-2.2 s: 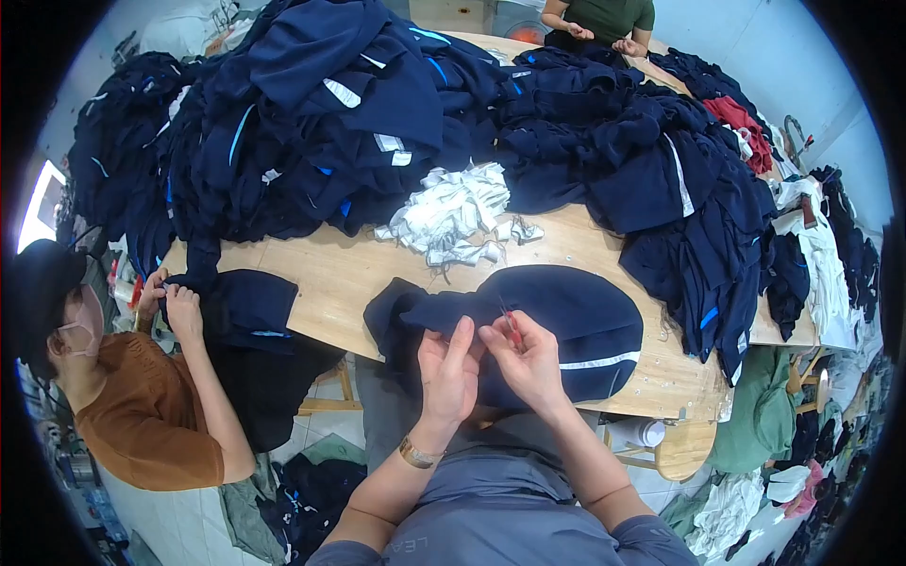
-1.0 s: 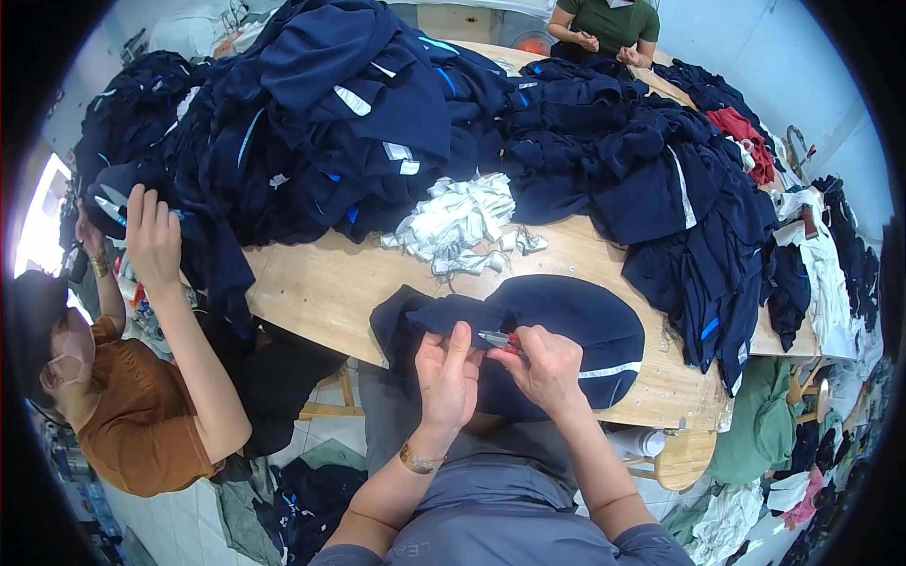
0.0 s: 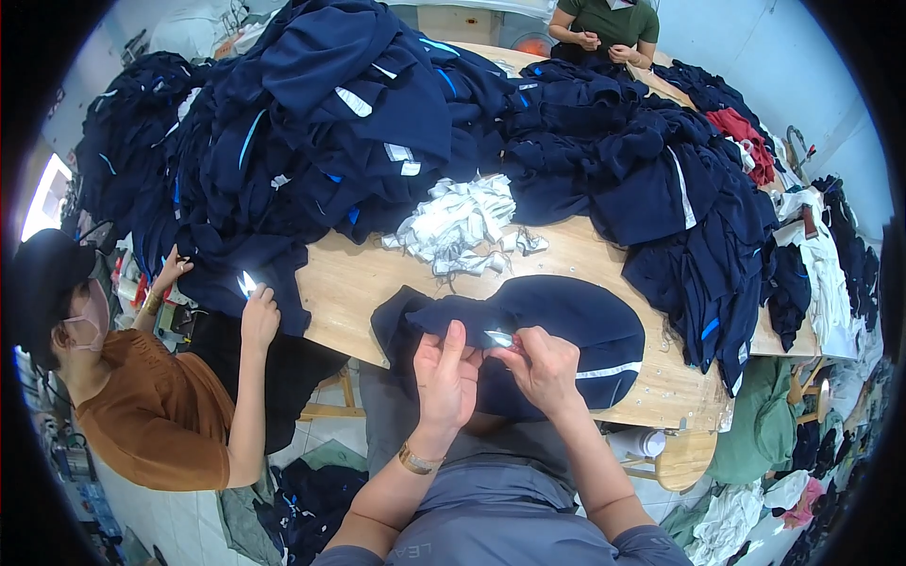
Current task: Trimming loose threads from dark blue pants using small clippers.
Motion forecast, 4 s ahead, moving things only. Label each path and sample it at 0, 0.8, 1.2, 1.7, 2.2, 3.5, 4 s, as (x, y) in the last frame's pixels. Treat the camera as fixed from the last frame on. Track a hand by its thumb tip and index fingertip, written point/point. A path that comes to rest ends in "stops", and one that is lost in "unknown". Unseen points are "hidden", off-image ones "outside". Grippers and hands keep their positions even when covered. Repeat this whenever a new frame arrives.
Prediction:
small red thread clippers: (510, 341) (515, 336) (504, 362) (501, 363) (535, 342) (537, 330) (554, 325)
left hand: (447, 322)/(460, 325) (446, 322)/(462, 322) (452, 334)/(464, 326) (475, 347)/(482, 341) (448, 325)/(467, 326) (451, 327)/(449, 309) (440, 321)/(452, 311)
right hand: (491, 355)/(518, 349) (493, 350)/(519, 346) (483, 363)/(493, 363) (494, 345)/(490, 327) (509, 327)/(509, 322) (491, 347)/(505, 344) (533, 335)/(528, 340)

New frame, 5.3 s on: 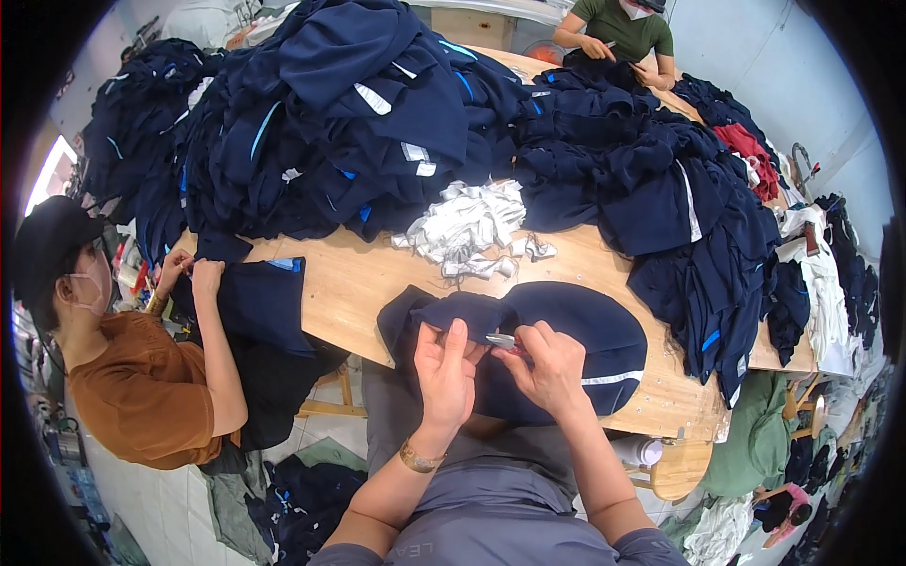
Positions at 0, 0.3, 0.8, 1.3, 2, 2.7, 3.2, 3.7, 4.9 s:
small red thread clippers: (511, 342) (512, 340) (508, 344) (507, 346) (508, 356) (530, 329) (521, 342) (530, 344) (540, 333)
left hand: (451, 322)/(459, 311) (452, 322)/(458, 313) (449, 324)/(456, 316) (448, 326)/(454, 318) (467, 333)/(460, 326) (466, 328)/(463, 322) (475, 338)/(464, 334) (477, 332)/(468, 327) (462, 324)/(465, 321)
right hand: (499, 352)/(520, 344) (496, 352)/(519, 343) (496, 354)/(518, 345) (491, 356)/(514, 346) (497, 347)/(501, 329) (503, 333)/(505, 334) (501, 341)/(505, 335) (510, 335)/(512, 329) (510, 338)/(516, 339)

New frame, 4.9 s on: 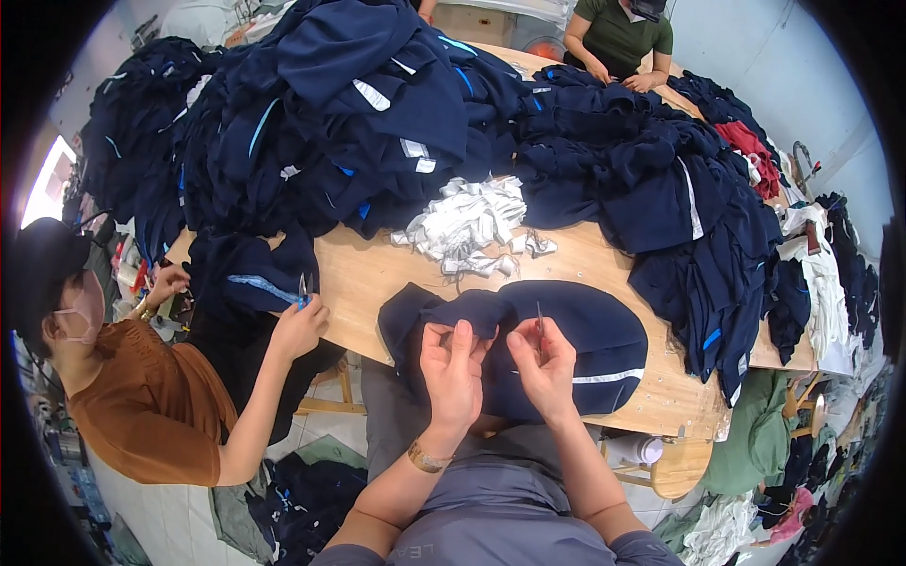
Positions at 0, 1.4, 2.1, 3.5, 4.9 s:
small red thread clippers: (541, 331) (516, 345) (521, 338) (515, 358) (525, 356)
right hand: (510, 336)/(517, 337) (497, 354)/(520, 345) (503, 349)/(526, 339) (487, 337)/(490, 322) (492, 338)/(503, 319)

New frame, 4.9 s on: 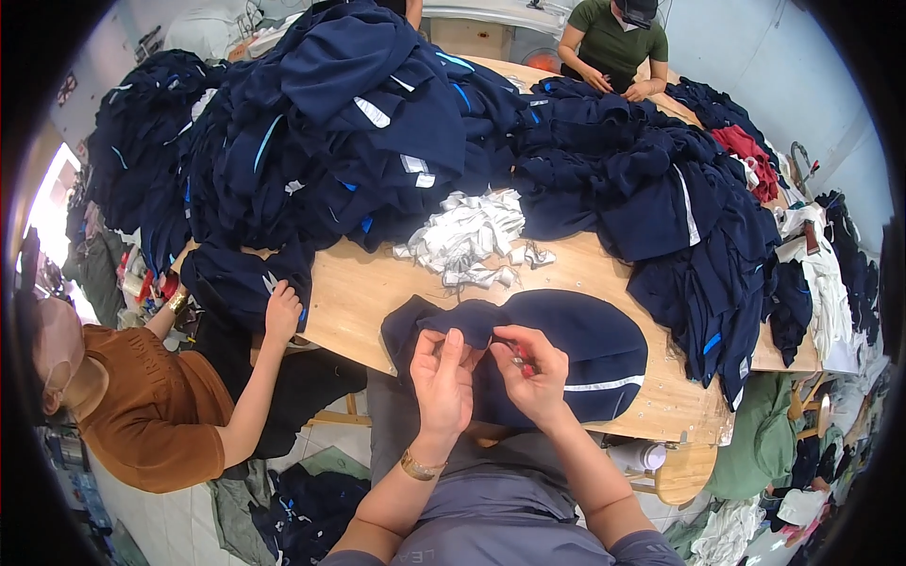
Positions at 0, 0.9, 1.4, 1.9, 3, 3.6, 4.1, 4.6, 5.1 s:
dark blue pants with white stripe: (528, 333) (531, 343) (529, 344) (531, 343) (531, 338) (534, 342) (558, 342) (580, 343) (508, 330)
small red thread clippers: (524, 364) (502, 356) (502, 355) (503, 350) (501, 346) (544, 310) (553, 331) (599, 301) (554, 269)
left hand: (449, 330)/(452, 336) (450, 343)/(445, 349) (446, 344)/(441, 349) (448, 344)/(443, 349) (435, 329)/(446, 339) (461, 325)/(463, 339) (516, 330)/(523, 333) (536, 290)/(550, 282) (433, 289)/(453, 285)
right hand: (491, 347)/(502, 328) (484, 368)/(510, 363) (483, 368)/(513, 363) (484, 365)/(512, 360) (490, 360)/(513, 356) (514, 320)/(534, 312) (533, 336)/(552, 342) (566, 309)/(580, 305) (520, 282)/(543, 281)

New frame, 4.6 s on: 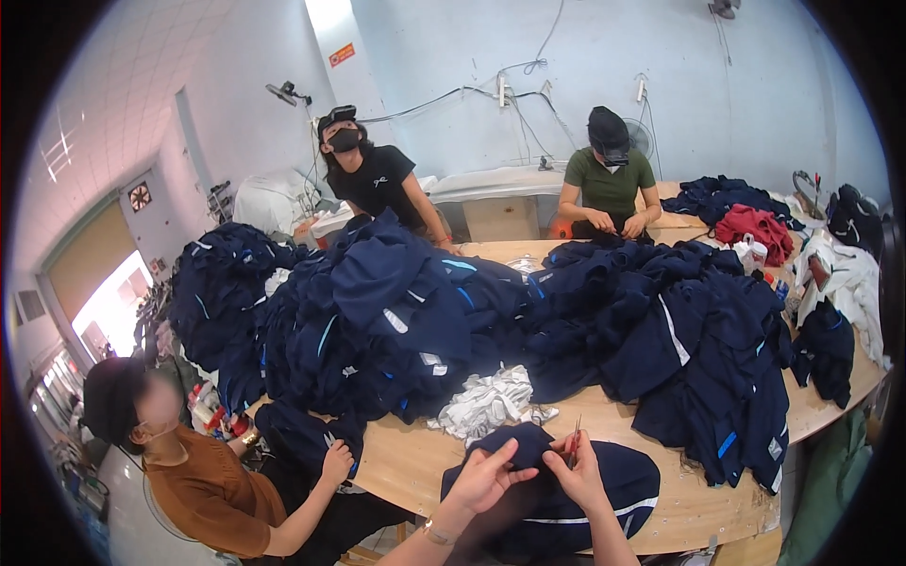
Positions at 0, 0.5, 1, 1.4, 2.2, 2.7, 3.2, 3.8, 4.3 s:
dark blue pants with white stripe: (558, 478) (502, 475) (515, 490) (516, 489) (512, 489) (512, 490) (506, 491) (517, 499) (509, 499)
small red thread clippers: (575, 443) (533, 425) (522, 449) (534, 445) (525, 461) (499, 486) (528, 459) (557, 456) (538, 450)
left hand: (509, 442)/(524, 435) (435, 446)/(450, 443) (477, 474)/(481, 459) (474, 469)/(486, 460) (475, 466)/(474, 466) (483, 468)/(480, 477) (478, 463)/(483, 468) (507, 472)/(511, 491) (485, 469)/(491, 457)
right hand: (544, 454)/(559, 449) (508, 438)/(526, 435) (494, 463)/(506, 457) (501, 464)/(519, 462) (494, 471)/(509, 469) (501, 480)/(501, 473) (497, 474)/(513, 464) (532, 477)/(549, 455) (519, 468)/(530, 453)

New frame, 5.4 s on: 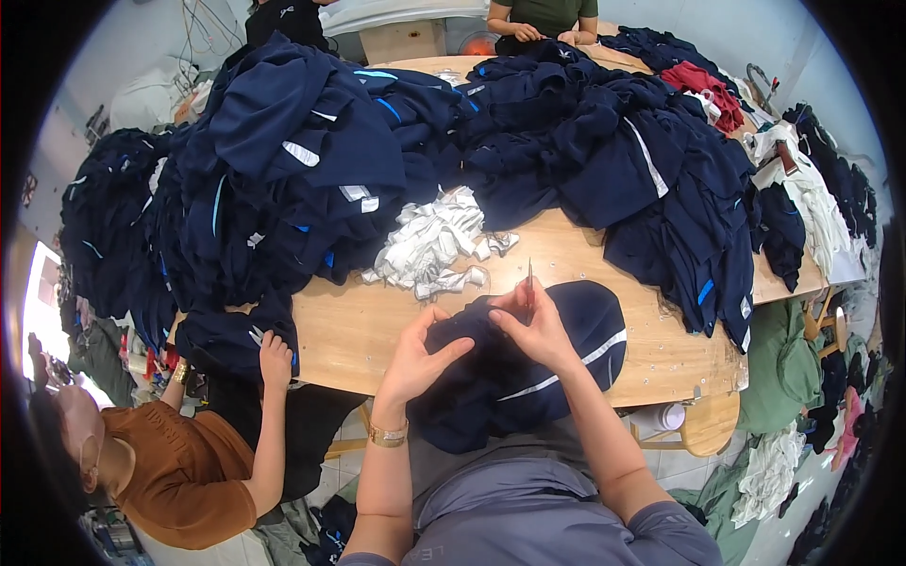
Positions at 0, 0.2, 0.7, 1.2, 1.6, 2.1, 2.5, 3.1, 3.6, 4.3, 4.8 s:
small red thread clippers: (529, 287) (526, 307) (518, 288) (513, 278) (508, 288) (487, 316) (486, 313) (482, 324) (484, 315) (530, 329) (552, 326)
left hand: (471, 345)/(456, 329) (468, 346)/(453, 332) (472, 353)/(462, 322) (472, 328)/(469, 319) (457, 311)/(457, 310) (459, 308)/(456, 306) (459, 307)/(456, 306) (463, 309)/(460, 310) (457, 301)/(459, 301) (458, 309)/(456, 308) (400, 343)/(397, 348)
right hand: (493, 314)/(519, 306) (490, 323)/(520, 318) (485, 324)/(509, 316) (478, 320)/(507, 308) (513, 294)/(516, 304) (490, 331)/(508, 312) (490, 328)/(506, 308) (487, 340)/(498, 316) (489, 327)/(499, 309) (501, 337)/(513, 323) (526, 329)/(538, 319)

